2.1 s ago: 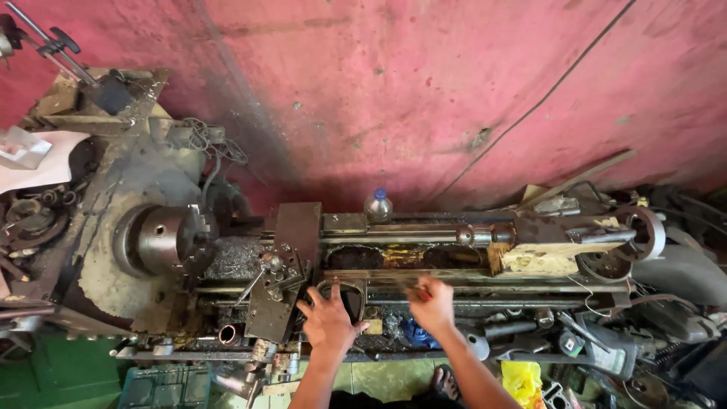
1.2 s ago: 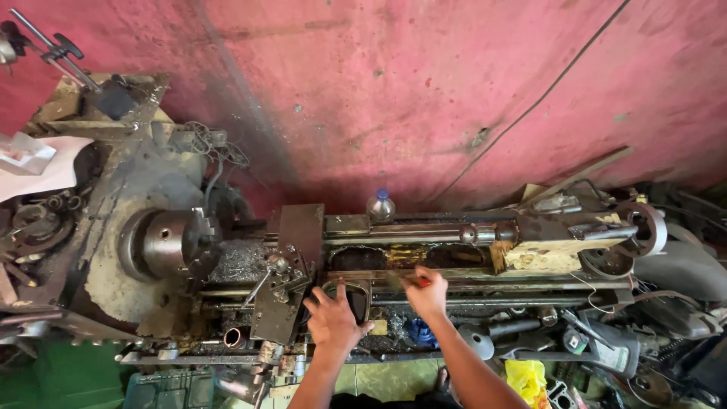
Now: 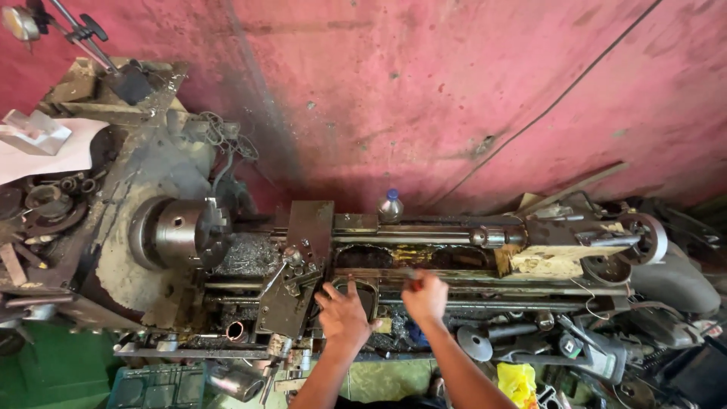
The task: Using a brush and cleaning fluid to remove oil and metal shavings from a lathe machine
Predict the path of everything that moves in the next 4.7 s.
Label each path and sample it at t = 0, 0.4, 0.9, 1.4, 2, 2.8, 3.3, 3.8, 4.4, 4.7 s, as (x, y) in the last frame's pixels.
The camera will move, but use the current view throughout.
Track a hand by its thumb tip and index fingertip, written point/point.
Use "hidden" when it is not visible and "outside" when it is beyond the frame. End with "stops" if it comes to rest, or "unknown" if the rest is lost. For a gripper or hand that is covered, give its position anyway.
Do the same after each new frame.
red-handled paintbrush: (413, 281) (433, 280) (431, 285) (415, 283) (422, 292) (428, 279) (438, 281) (430, 282) (429, 286) (407, 288)
right hand: (412, 286)/(406, 284) (424, 283)/(436, 271) (418, 281)/(436, 288) (404, 281)/(417, 278) (415, 291)/(429, 299) (421, 281)/(424, 278) (430, 285)/(432, 282) (430, 288)/(428, 282) (427, 289)/(428, 281) (396, 288)/(402, 291)

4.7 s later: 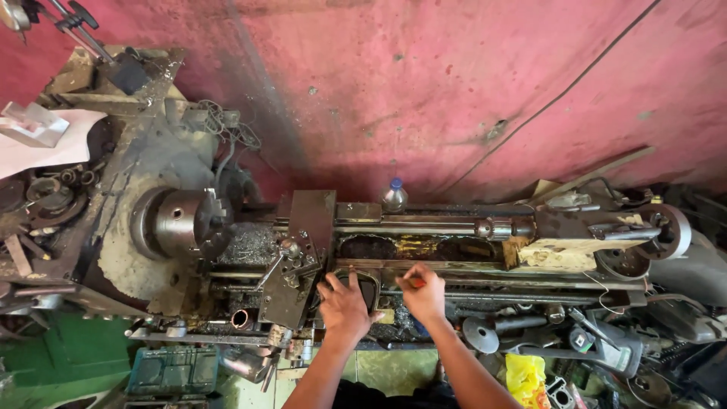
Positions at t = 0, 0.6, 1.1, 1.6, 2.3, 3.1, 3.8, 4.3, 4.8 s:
red-handled paintbrush: (409, 281) (422, 283) (410, 286) (412, 275) (440, 267) (447, 260) (440, 259) (456, 266) (441, 268)
right hand: (398, 281)/(404, 283) (415, 284)/(417, 282) (403, 285)/(403, 285) (401, 274)/(405, 276) (441, 276)/(436, 267) (447, 268)/(442, 262) (432, 262)/(436, 257) (462, 270)/(457, 261) (442, 275)/(440, 268)

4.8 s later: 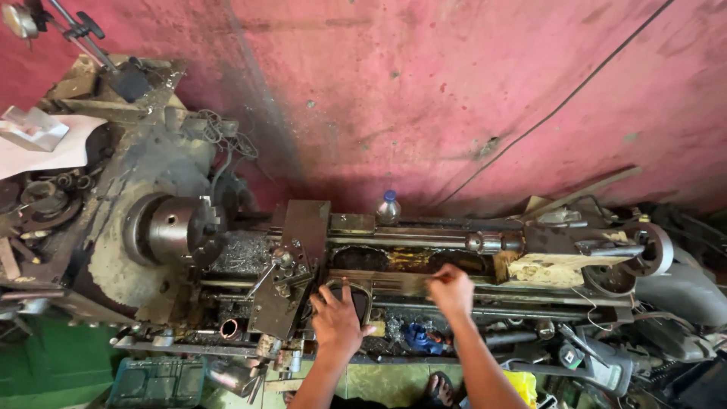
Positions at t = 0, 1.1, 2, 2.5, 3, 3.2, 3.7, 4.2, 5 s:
red-handled paintbrush: (432, 281) (501, 288) (458, 286) (487, 288) (420, 304) (472, 304) (450, 308) (509, 314) (371, 311)
left hand: (374, 331)/(342, 282) (375, 331)/(342, 286) (375, 330)/(342, 283) (376, 330)/(343, 281) (376, 331)/(342, 282) (376, 330)/(342, 280) (376, 330)/(343, 282) (376, 329)/(344, 278) (370, 331)/(324, 288)
right hand: (432, 287)/(430, 280) (503, 292)/(500, 291) (461, 293)/(458, 288) (481, 289)/(485, 287) (419, 305)/(421, 309) (471, 312)/(473, 309) (445, 318)/(445, 314) (503, 329)/(504, 325) (371, 313)/(370, 316)

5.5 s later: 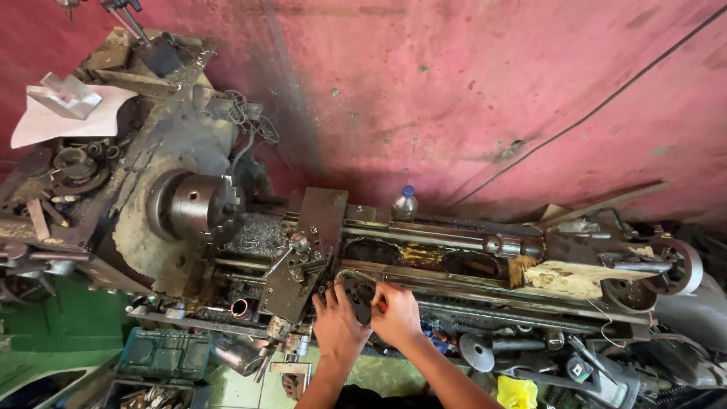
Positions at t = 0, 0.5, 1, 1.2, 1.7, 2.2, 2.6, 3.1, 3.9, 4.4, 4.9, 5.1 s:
red-handled paintbrush: (377, 302) (366, 297) (402, 292) (402, 293) (402, 294) (401, 294) (381, 284) (382, 288) (387, 282) (390, 288) (378, 281) (378, 277)
right hand: (385, 310)/(376, 308) (380, 310)/(368, 305) (396, 288)/(411, 291) (401, 287)/(416, 291) (401, 288)/(415, 291) (400, 288)/(415, 290) (382, 281)/(400, 287) (373, 291)/(387, 294) (391, 292)/(400, 292) (396, 294)/(391, 296) (380, 285)/(378, 288) (390, 274)/(378, 285)

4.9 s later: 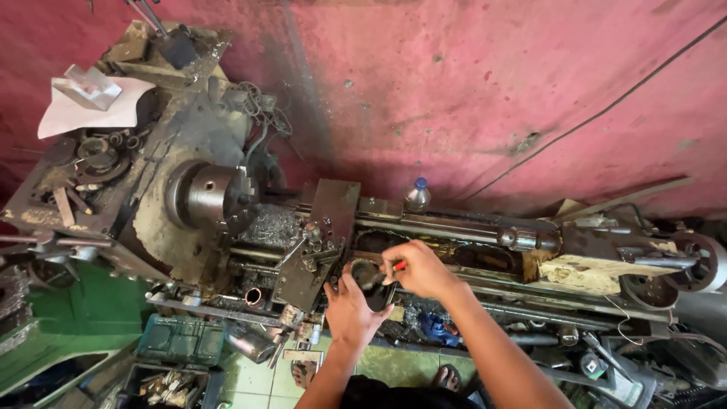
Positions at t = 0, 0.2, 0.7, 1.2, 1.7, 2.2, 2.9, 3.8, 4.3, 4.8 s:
red-handled paintbrush: (390, 272) (390, 267) (391, 266) (431, 256) (439, 268) (427, 274) (458, 281) (451, 271) (435, 272) (474, 278)
right hand: (392, 275)/(391, 279) (402, 265)/(390, 275) (382, 272)/(391, 269) (434, 251)/(438, 244) (439, 268)/(434, 263) (420, 269)/(420, 271) (458, 277)/(462, 274) (449, 268)/(447, 266) (434, 268)/(430, 278) (477, 273)/(472, 274)

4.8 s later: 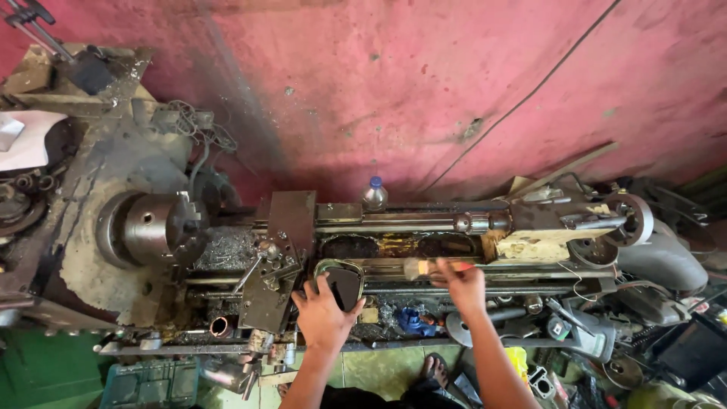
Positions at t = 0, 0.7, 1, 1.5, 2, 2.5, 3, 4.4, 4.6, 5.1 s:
red-handled paintbrush: (437, 267) (440, 280) (510, 287) (412, 281) (410, 281) (409, 271) (408, 268) (394, 285) (391, 283) (399, 292)
right hand: (438, 262)/(435, 264) (435, 278)/(443, 277) (511, 284)/(511, 282) (410, 282)/(410, 274) (407, 282)/(397, 275) (408, 279)/(404, 270) (414, 274)/(406, 267) (385, 284)/(391, 286) (384, 281)/(390, 282) (392, 291)/(389, 289)

